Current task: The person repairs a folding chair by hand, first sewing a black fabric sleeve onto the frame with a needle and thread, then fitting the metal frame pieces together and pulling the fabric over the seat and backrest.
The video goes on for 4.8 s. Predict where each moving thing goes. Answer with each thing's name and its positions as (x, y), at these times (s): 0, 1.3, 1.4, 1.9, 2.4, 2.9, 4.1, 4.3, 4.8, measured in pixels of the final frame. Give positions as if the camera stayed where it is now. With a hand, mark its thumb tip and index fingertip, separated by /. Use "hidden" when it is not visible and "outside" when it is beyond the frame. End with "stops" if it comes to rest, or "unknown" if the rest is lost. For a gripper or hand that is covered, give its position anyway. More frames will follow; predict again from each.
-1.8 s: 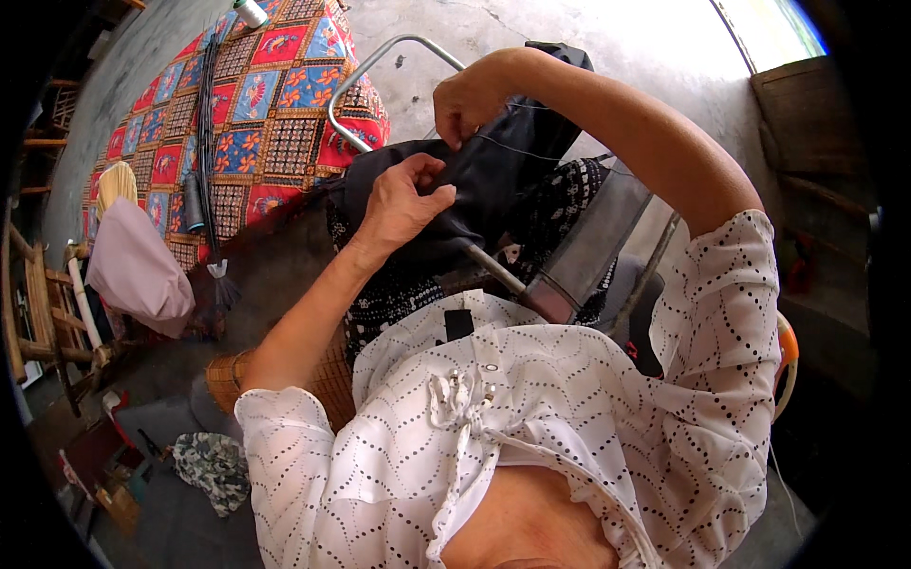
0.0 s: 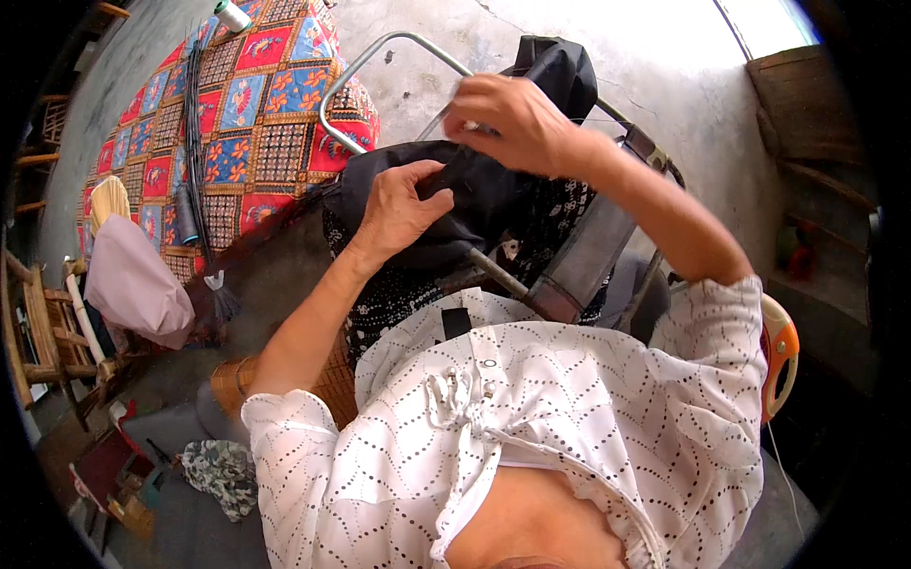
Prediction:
sewing needle with thread: (446, 114) (797, 333) (807, 267) (474, 172) (523, 203) (488, 197) (464, 188) stops
left hand: (452, 194)/(445, 171) (438, 191)/(443, 178) (436, 191)/(441, 177) (445, 189)/(447, 177) (446, 201)/(434, 183) stops
right hand: (458, 138)/(450, 131) (810, 320)/(807, 316) (813, 273)/(810, 267) (476, 213)/(485, 198) (530, 241)/(536, 251) (516, 209)/(498, 191) (480, 194)/(480, 188) (467, 187)/(472, 182) (469, 185)/(482, 175)

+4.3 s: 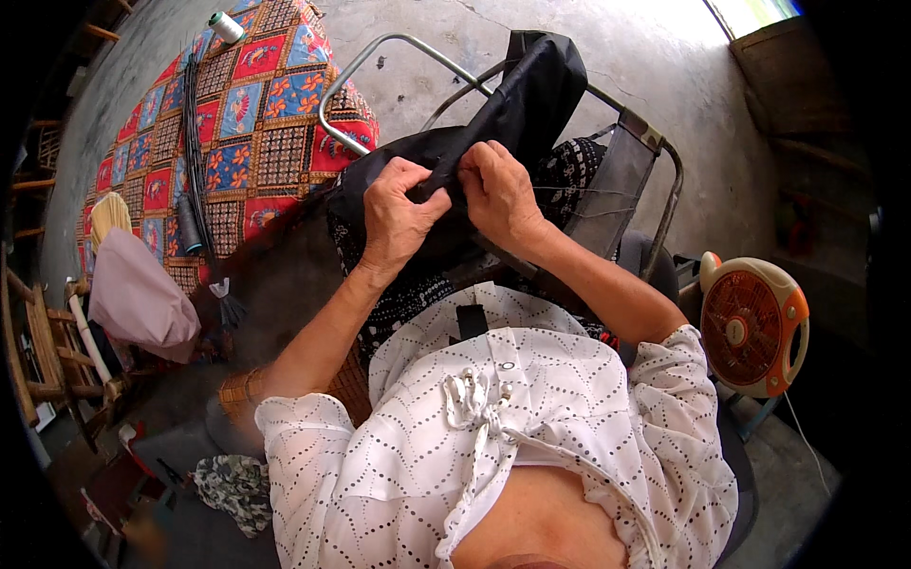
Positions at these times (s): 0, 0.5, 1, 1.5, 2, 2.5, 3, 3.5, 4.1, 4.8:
sewing needle with thread: (460, 171) (464, 174) (439, 151) (406, 71) (779, 57) (796, 91) (434, 141) (445, 163) (431, 163) (422, 133)
right hand: (468, 173)/(472, 168) (469, 173)/(482, 161) (446, 151)/(456, 137) (402, 64)/(411, 75) (782, 58)/(780, 60) (789, 91)/(795, 82) (444, 133)/(440, 136) (460, 155)/(453, 163) (454, 165)/(440, 169) (447, 143)/(433, 136)

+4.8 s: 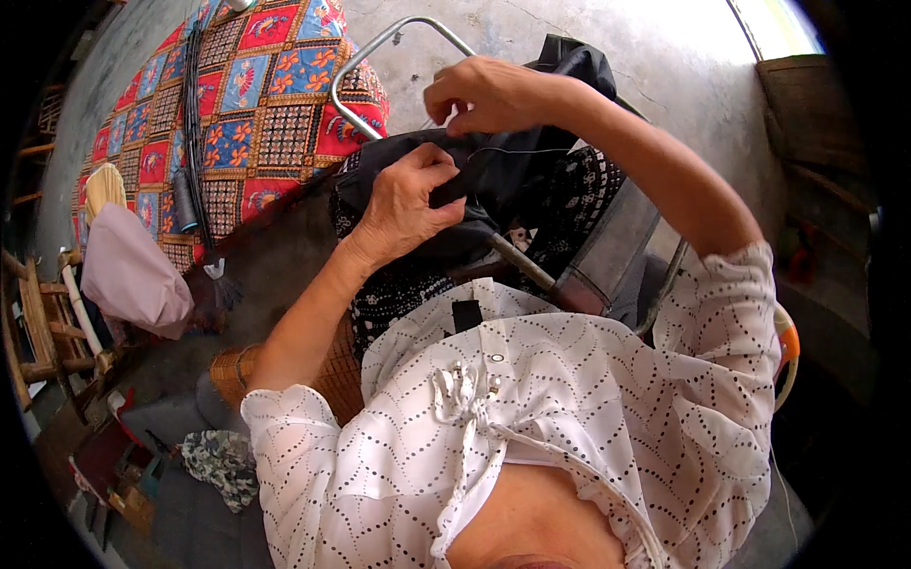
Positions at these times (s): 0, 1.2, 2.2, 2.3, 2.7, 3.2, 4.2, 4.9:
metal folding chair with black fabric: (512, 166) (536, 177) (520, 178) stops
sewing needle with thread: (441, 125) (469, 199) (797, 196) (717, 176) (471, 189) (475, 188) stops
right hand: (467, 138)/(452, 129) (496, 212)/(497, 207) (808, 219)/(808, 210) (735, 186)/(732, 174) (500, 195)/(490, 190) (505, 195)/(493, 190) (492, 199)/(491, 202) (496, 205)/(492, 206)

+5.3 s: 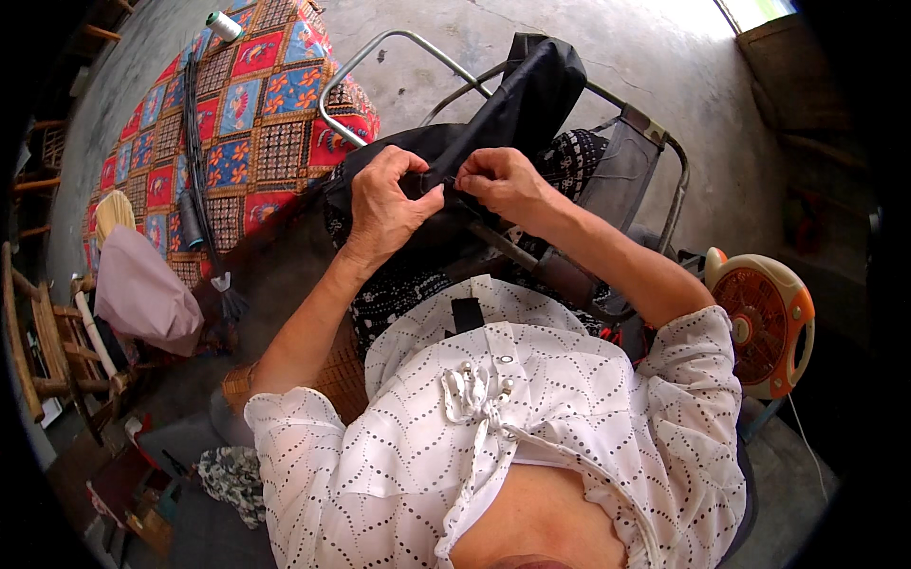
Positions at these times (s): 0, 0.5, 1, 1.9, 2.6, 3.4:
metal folding chair with black fabric: (500, 166) (498, 167) (500, 167) (503, 165) (513, 164) (518, 166)
sewing needle with thread: (453, 181) (455, 180) (444, 150) (554, 7) (781, 101) (484, 222)
right hand: (460, 184)/(462, 189) (461, 185)/(465, 174) (449, 150)/(459, 136) (575, 12)/(580, 23) (788, 87)/(791, 80) (495, 261)/(501, 233)

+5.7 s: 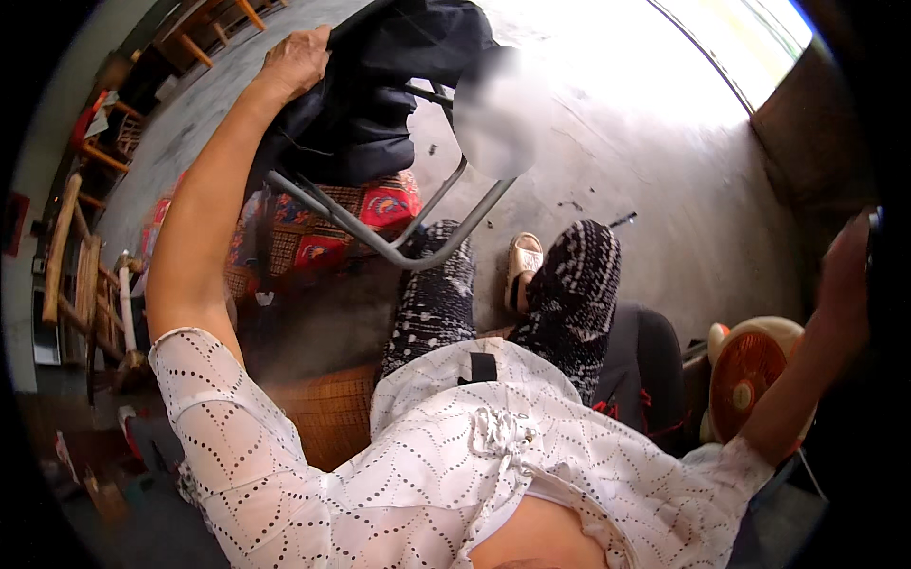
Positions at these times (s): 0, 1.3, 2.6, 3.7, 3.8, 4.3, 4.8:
metal folding chair with black fabric: (399, 114) (376, 179) (399, 179) (429, 173) (428, 174) (445, 167) (484, 170)
left hand: (325, 52)/(324, 38) (341, 167)/(328, 152) (374, 120)/(361, 101) (399, 143)/(395, 121) (399, 151)/(398, 126) (486, 201)/(496, 174) (568, 241)/(577, 224)

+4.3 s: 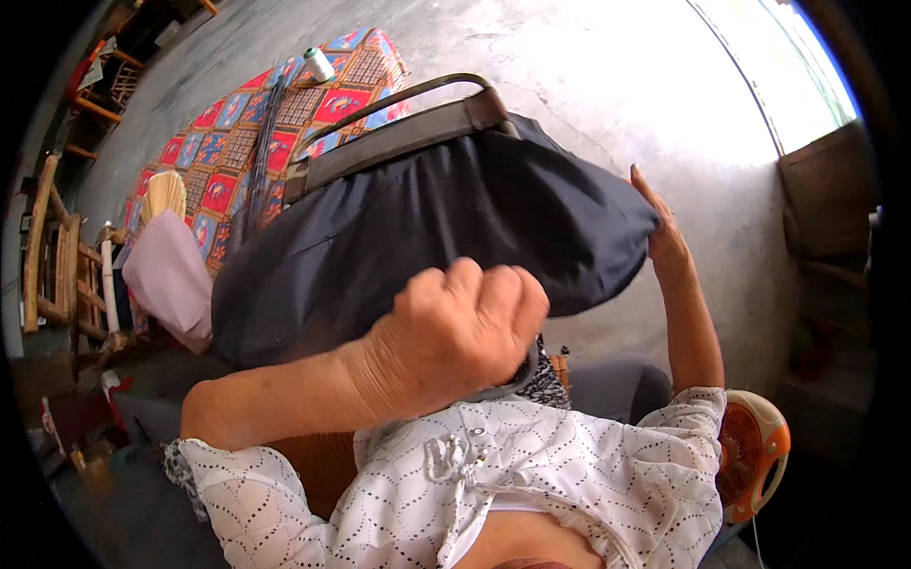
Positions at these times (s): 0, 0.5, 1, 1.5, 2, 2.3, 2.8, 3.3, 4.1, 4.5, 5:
metal folding chair with black fabric: (434, 228) (478, 247) (515, 267) (511, 286) (553, 292) (543, 273) (536, 262) (527, 257) (477, 229) stops
left hand: (480, 308)/(496, 285) (553, 365)/(566, 355) (617, 401)/(620, 389) (608, 399)/(613, 388) (570, 316)/(575, 242) (440, 232)/(454, 188) (432, 203)/(423, 214) (417, 192)/(437, 191) (332, 217)/(343, 211) (352, 184)/(336, 168) (358, 211)/(363, 186)
right hand: (630, 172)/(602, 188) (634, 229)/(619, 222) (594, 173)/(597, 156) (638, 378)/(636, 350) (631, 385)/(630, 361) (637, 386)/(636, 363) (640, 377)/(640, 348) (659, 345)/(662, 319) (605, 181)/(598, 164) (592, 172)/(583, 158) (582, 165)/(570, 152)

